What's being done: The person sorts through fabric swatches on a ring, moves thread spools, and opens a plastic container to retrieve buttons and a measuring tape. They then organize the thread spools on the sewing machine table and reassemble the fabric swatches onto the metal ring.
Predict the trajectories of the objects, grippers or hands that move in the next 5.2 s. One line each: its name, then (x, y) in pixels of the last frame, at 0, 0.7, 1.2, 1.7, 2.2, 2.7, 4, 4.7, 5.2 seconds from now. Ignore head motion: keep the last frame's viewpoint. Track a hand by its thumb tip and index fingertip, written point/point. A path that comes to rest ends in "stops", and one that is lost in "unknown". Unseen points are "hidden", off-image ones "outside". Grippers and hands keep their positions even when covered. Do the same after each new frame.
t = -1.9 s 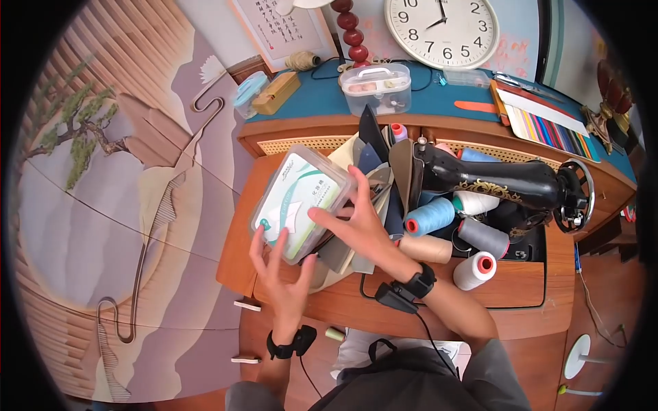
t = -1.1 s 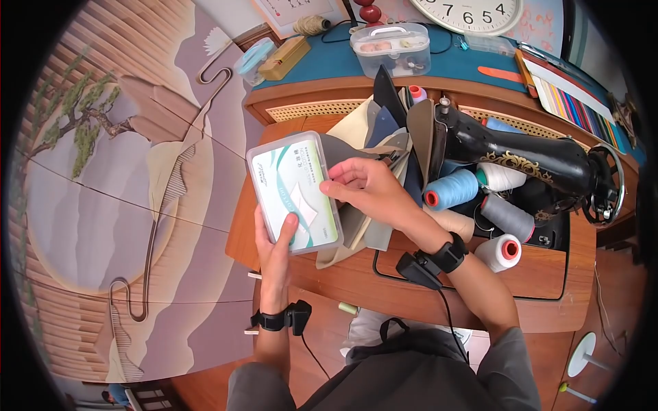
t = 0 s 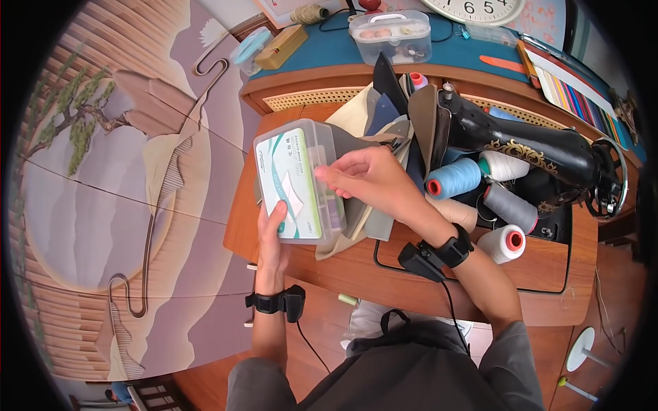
clear rectangular box with white and teal label: (297, 182) (294, 188) (302, 187) (304, 163) (317, 119) (330, 116) (303, 101) (326, 116) (284, 77)
small dark blue thread spool: hidden hidden hidden hidden (316, 184) (329, 176) stops
left hand: (281, 200)/(284, 185) (283, 209)/(276, 190) (290, 202)/(284, 184) (296, 207)/(285, 187) (300, 176)/(264, 143) (318, 168)/(278, 136) (254, 127)/(258, 116) (307, 170)/(283, 125) (238, 110)/(230, 103)
right hand: (319, 174)/(328, 182) (321, 189)/(324, 187) (318, 189)/(333, 189) (319, 155)/(315, 147) (354, 105)/(355, 81) (355, 116)/(359, 82) (331, 156)/(325, 119) (350, 112)/(334, 120) (315, 187)/(306, 138)

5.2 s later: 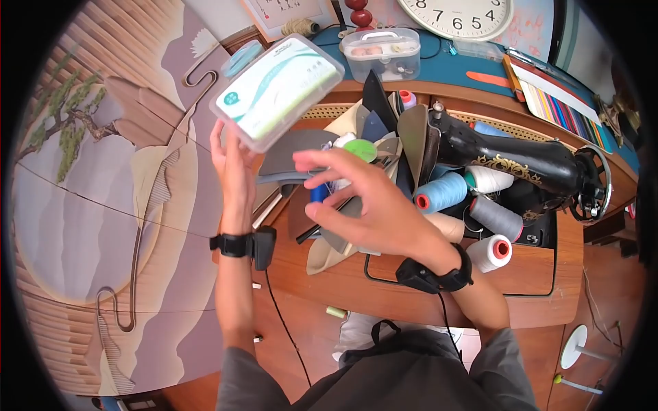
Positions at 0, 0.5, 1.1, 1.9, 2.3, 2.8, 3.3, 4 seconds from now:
clear rectangular box with white and teal label: (278, 94) (291, 74) (305, 64) stops
clear oval container with handled lid: (381, 54) (381, 54) (381, 54) (350, 38) (301, 127) (293, 159) stops
white oval divided tray: (380, 47) (380, 47) (380, 47) (344, 33) (301, 127) (294, 159) stops
rolled pink measuring tape: hidden hidden hidden hidden (294, 148) (299, 176) stops
rolled pink measuring tape: hidden hidden hidden hidden (278, 159) (285, 190) (291, 191) (291, 193)
yellow binder clip: hidden hidden hidden hidden (322, 127) (316, 153) stops
left hand: (232, 125)/(223, 117) (251, 79)/(272, 85) (352, 59)/(329, 35) (346, 58)/(301, 25) (310, 164)/(244, 127) (311, 187)/(253, 163) (319, 188)/(258, 166) (324, 188)/(259, 172)
right hand: (313, 205)/(303, 157) (313, 214)/(291, 183) (313, 212)/(294, 194) (321, 187)/(313, 157) (329, 153)/(325, 148) (325, 161)/(314, 172) (326, 166)/(319, 174) (322, 167)/(320, 181)

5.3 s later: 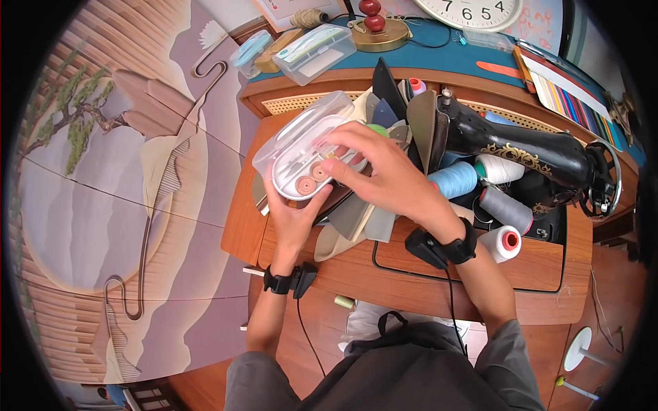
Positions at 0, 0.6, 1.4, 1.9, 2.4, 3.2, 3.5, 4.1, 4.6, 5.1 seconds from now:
clear oval container with handled lid: (311, 154) (299, 169) (300, 180) (299, 180) (292, 182) (296, 184) (301, 176) (290, 184) (299, 183) (301, 184)
white oval divided tray: (311, 162) (299, 173) (301, 184) (300, 184) (292, 178) (299, 187) (309, 178) (292, 186) (303, 186) (304, 196)
rolled pink measuring tape: (321, 173) (303, 184) (298, 205) (296, 201) (403, 246) (408, 247) stops
rolled pink measuring tape: (306, 185) (288, 197) (300, 203) (293, 200) (271, 200) (277, 211) (281, 219) (376, 269) (382, 257) (387, 245)
metal thread snips: (295, 164) (278, 178) (284, 188) (283, 184) (280, 173) (288, 182) (298, 178) (280, 183) (292, 181) (295, 188)
yellow binder clip: hidden hidden hidden hidden (299, 181) (312, 192) (309, 191) (304, 190) (315, 192) (306, 173)
left hand: (331, 188)/(280, 154) (311, 200)/(269, 171) (254, 183)/(283, 166) (251, 178)/(283, 163) (237, 182)/(268, 166) (239, 187)/(266, 168) (248, 194)/(273, 178) (234, 196)/(258, 174) (240, 190)/(267, 171) (252, 184)/(275, 169)
right hand: (330, 164)/(326, 148) (320, 190)/(307, 163) (304, 209)/(301, 194) (300, 209)/(299, 192) (401, 251)/(407, 236) (338, 235)/(331, 217) (283, 227)/(288, 216) (380, 271)/(380, 263) (374, 251)/(370, 237) (316, 183)/(320, 170)

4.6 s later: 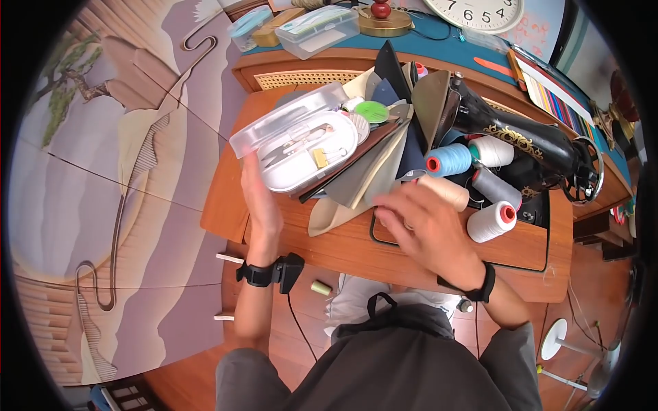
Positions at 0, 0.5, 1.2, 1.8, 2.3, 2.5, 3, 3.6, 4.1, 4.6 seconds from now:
clear oval container with handled lid: (303, 148) (308, 148) (273, 111) (301, 112) (311, 118) (309, 117) (272, 118) (299, 127) (319, 132) (321, 142)
white oval divided tray: (307, 151) (309, 160) (277, 113) (306, 115) (315, 121) (314, 121) (267, 114) (303, 130) (331, 124) (358, 78)
metal thread snips: (298, 143) (309, 146) (361, 107) (347, 138) stops
yellow binder clip: (320, 158) (310, 138) (297, 112) (328, 116) (333, 126) (341, 122) hidden hidden hidden hidden
bunch of dark and beige buttons: hidden hidden hidden hidden hidden hidden (288, 133) hidden hidden (347, 138)
left hand: (240, 150)/(268, 134) (257, 142)/(278, 132) (227, 122)/(242, 112) (255, 116)/(275, 109) (291, 119)/(287, 111) (302, 127)/(286, 113) (240, 124)/(241, 113) (276, 140)/(264, 127) (335, 169)/(294, 126) (329, 173)/(290, 127)
right hand: (387, 216)/(383, 202) (327, 144)/(332, 133) (374, 115)/(378, 106) (355, 116)/(352, 109) (343, 124)/(346, 117) (351, 123)/(353, 118) (390, 145)/(390, 135) (345, 135)/(344, 121) (349, 129)/(353, 130) (374, 80)/(376, 80)

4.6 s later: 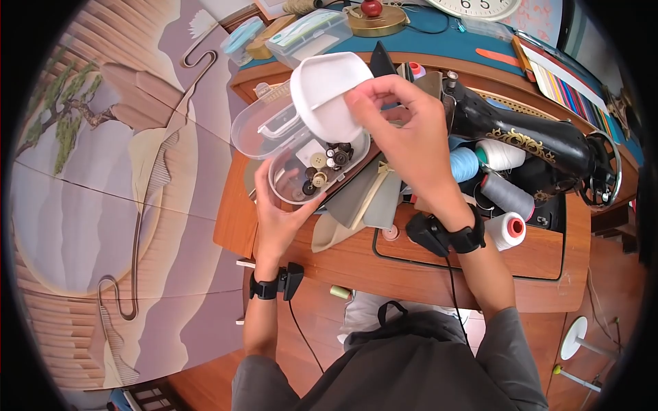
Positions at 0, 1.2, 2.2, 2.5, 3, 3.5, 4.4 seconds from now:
clear oval container with handled lid: (311, 162) (274, 137) (290, 135) (312, 136) (302, 158) (269, 153) (398, 32)
white oval divided tray: (332, 98) (333, 106) (328, 115) (310, 143) (303, 159) (270, 144) (396, 15)
bunch of dark and beige buttons: (325, 166) (281, 139) hidden hidden hidden (332, 136) (332, 136)
left hand: (322, 193)/(279, 151) (276, 172)/(238, 126) (317, 166)/(263, 116) (325, 182)/(269, 138) (317, 197)/(261, 149) (264, 180)/(202, 157) (376, 29)/(358, 19)
right hand: (349, 99)/(354, 96) (350, 107)/(354, 107) (345, 117)/(351, 112) (329, 141)/(337, 136) (317, 157)/(329, 154) (309, 196)/(297, 169) (478, 279)/(475, 269)

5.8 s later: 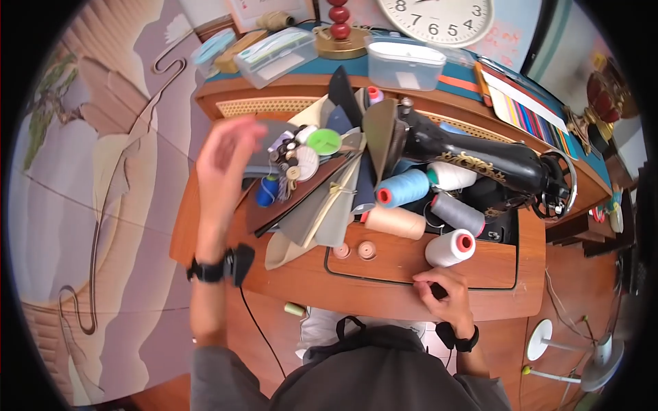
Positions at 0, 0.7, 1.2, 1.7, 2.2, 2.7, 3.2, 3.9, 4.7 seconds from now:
left hand: (251, 136)/(254, 121) (262, 245)/(263, 255) (259, 243)/(261, 254) (262, 243)/(264, 253) (263, 245)/(264, 253) (270, 259)/(269, 263) (305, 247)/(304, 252) (298, 246)/(300, 253) (271, 205)/(276, 207)
right hand: (421, 282)/(419, 278) (412, 285)/(419, 292) (414, 284)/(422, 289) (412, 284)/(420, 291) (415, 289)/(422, 293) (381, 294)/(380, 287) (383, 290)/(383, 286) stops

